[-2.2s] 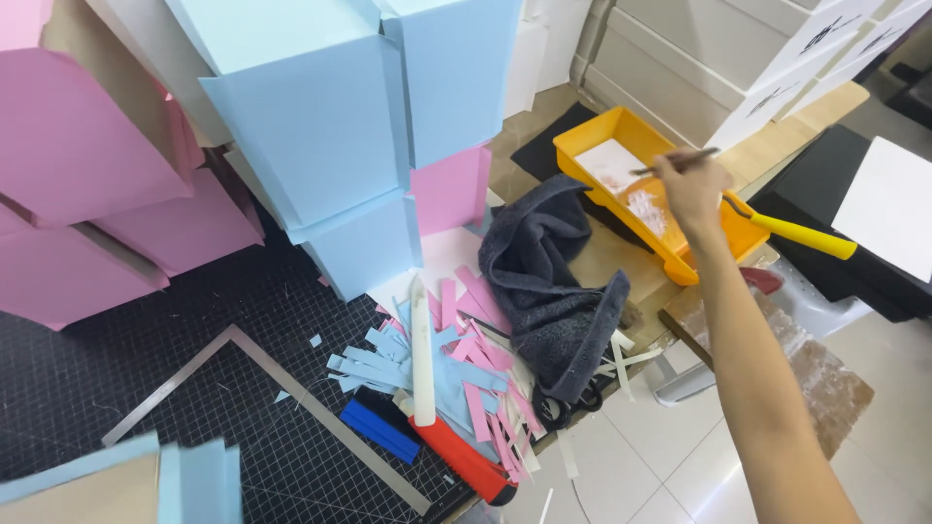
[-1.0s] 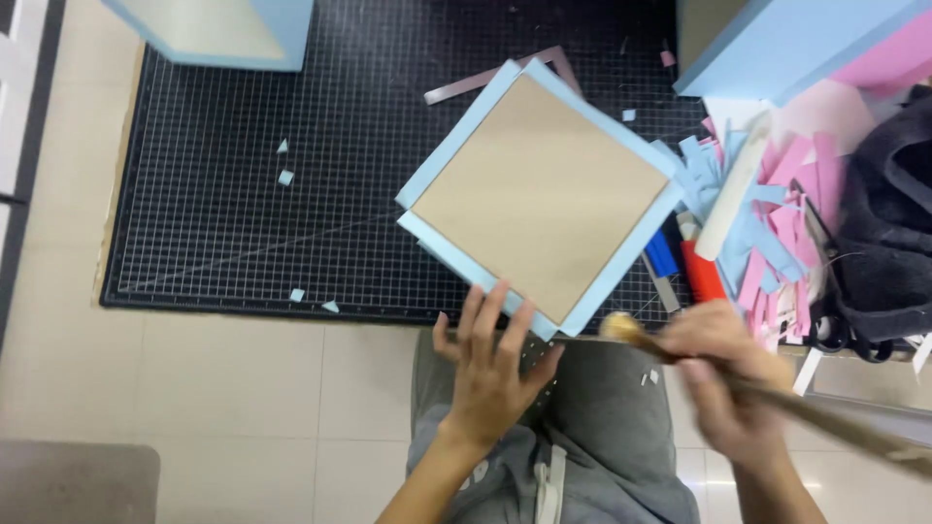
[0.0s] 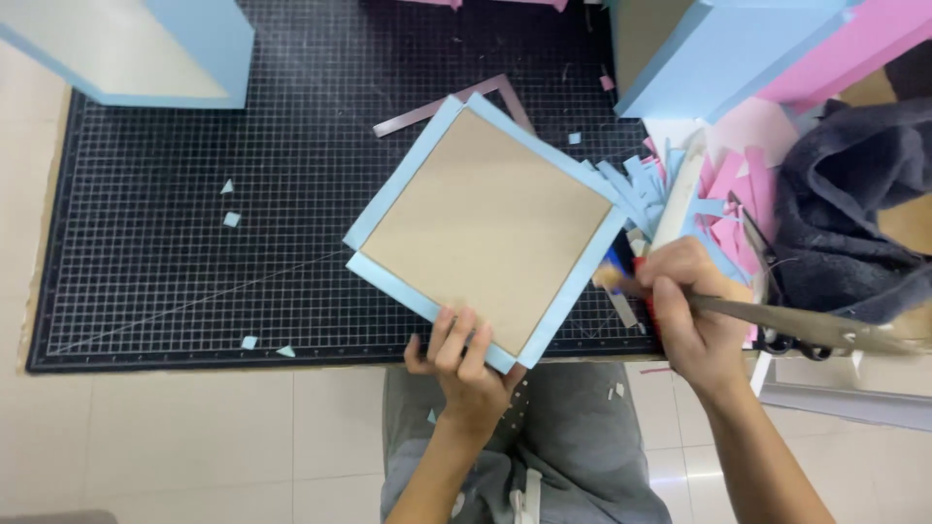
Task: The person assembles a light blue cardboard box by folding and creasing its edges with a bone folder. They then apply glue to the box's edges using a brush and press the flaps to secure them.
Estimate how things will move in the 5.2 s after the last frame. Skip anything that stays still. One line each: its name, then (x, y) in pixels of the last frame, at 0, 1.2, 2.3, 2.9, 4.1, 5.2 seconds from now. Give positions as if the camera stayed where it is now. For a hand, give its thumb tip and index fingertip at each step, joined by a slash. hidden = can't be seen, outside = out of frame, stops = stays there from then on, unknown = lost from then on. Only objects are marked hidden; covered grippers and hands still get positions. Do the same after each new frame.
glue brush: (754, 313) (666, 450) (656, 401) (699, 324) (814, 209) (786, 231)
light blue cardboard box with unfolded paper flaps: (486, 231) (486, 235) (497, 230) (523, 233) (575, 228) (567, 230)
left hand: (526, 362)/(485, 330) (526, 356)/(487, 332) (531, 354)/(492, 331) (528, 360)/(493, 334) (595, 247)/(571, 249) (566, 280)/(555, 245)
right hand: (648, 269)/(634, 285) (577, 393)/(571, 387) (582, 366)/(569, 365) (641, 287)/(625, 300) (697, 195)/(668, 214) (675, 216)/(662, 230)

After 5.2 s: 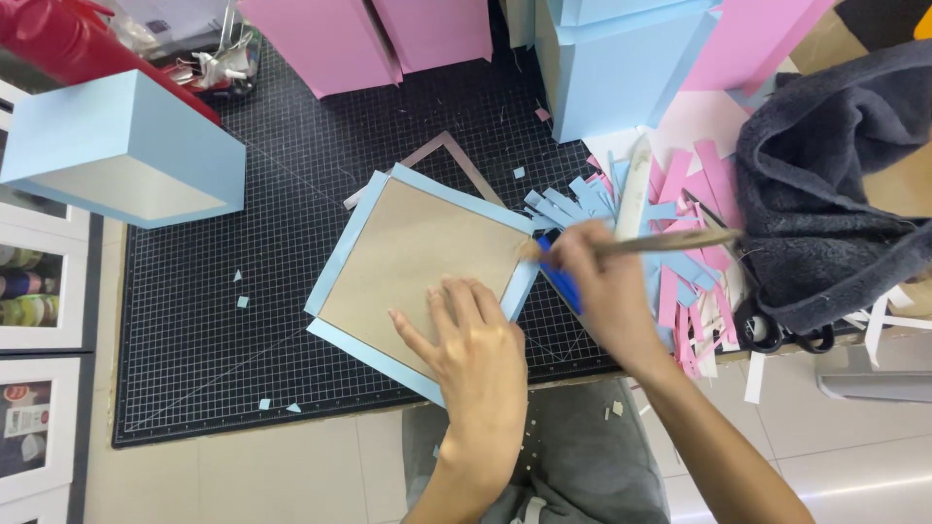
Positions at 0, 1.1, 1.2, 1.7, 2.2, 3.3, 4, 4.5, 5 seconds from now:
glue brush: (633, 245) outside outside hidden hidden hidden hidden hidden hidden
light blue cardboard box with unfolded paper flaps: (422, 282) (382, 275) (375, 276) (378, 278) (368, 276) (367, 275) (387, 272) (378, 272) (376, 272)
blue and black squeegee: (561, 279) (561, 279) (544, 262) (494, 237) (428, 317) (398, 151) (380, 183) (391, 201) (406, 218)
left hand: (487, 314)/(466, 285) (434, 192)/(427, 192) (409, 186)/(399, 184) (402, 177)/(408, 174) (380, 182)/(372, 134) (415, 178)/(363, 119) (359, 172)/(338, 125) (351, 165)/(334, 126) (359, 161)/(334, 130)
right hand: (573, 238)/(566, 252) (653, 286)/(634, 265) (559, 291)/(553, 264) (477, 236)/(494, 205) (434, 316)/(416, 269) (397, 152)/(390, 128) (394, 183)/(380, 158) (402, 210)/(388, 182) (408, 233)/(391, 201)

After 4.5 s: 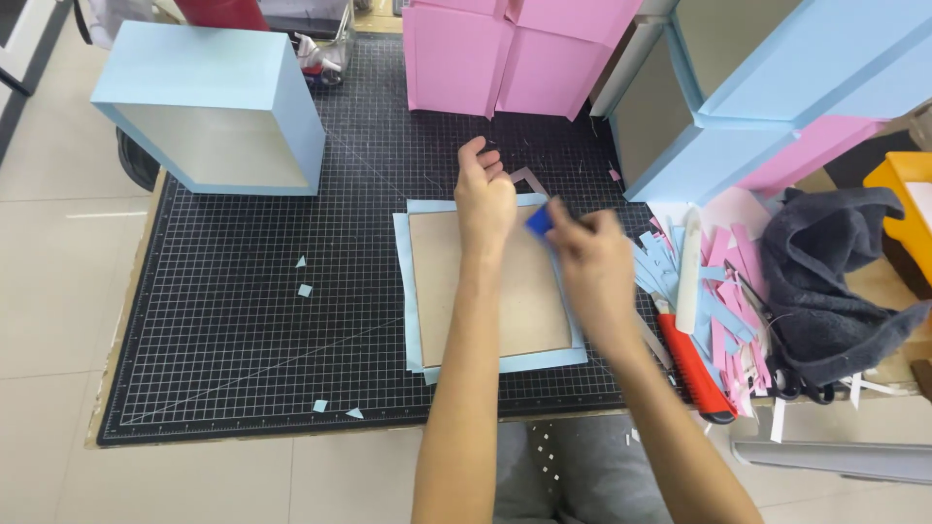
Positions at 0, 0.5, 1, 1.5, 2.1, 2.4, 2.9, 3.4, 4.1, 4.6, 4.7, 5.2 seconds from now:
blue and black squeegee: (546, 221) (573, 238) (544, 303) (596, 311) (585, 300) (580, 295) (572, 287) (602, 343) (633, 294) (610, 300) stops
left hand: (494, 181)/(482, 143) (506, 179)/(484, 146) (521, 183)/(495, 148) (542, 163)/(521, 156) (546, 153)/(548, 161) (557, 156)/(548, 148) (541, 163)/(544, 146) (551, 168)/(555, 158) (565, 167)/(558, 158) (569, 167)/(562, 152) stops
right hand: (557, 230)/(550, 204) (570, 252)/(565, 220) (554, 309)/(543, 277) (594, 323)/(598, 269) (566, 195)/(549, 189) (563, 202)/(554, 207) (575, 297)/(556, 254) (600, 340)/(594, 328) (636, 300)/(643, 291) (600, 319)/(618, 281) stops

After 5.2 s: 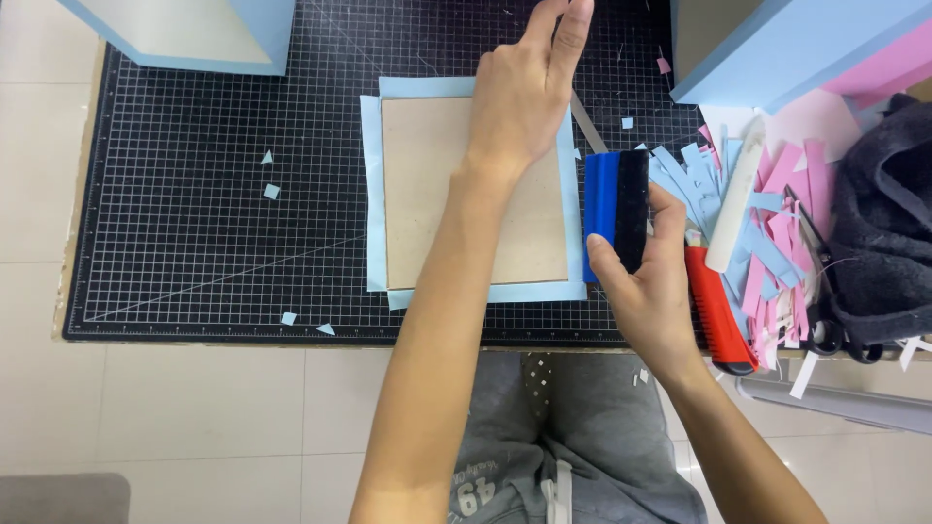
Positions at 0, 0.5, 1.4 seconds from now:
blue and black squeegee: (616, 215) (615, 211) (606, 113)
right hand: (598, 238)/(638, 185) (597, 233)/(636, 185) (588, 134)/(623, 90)

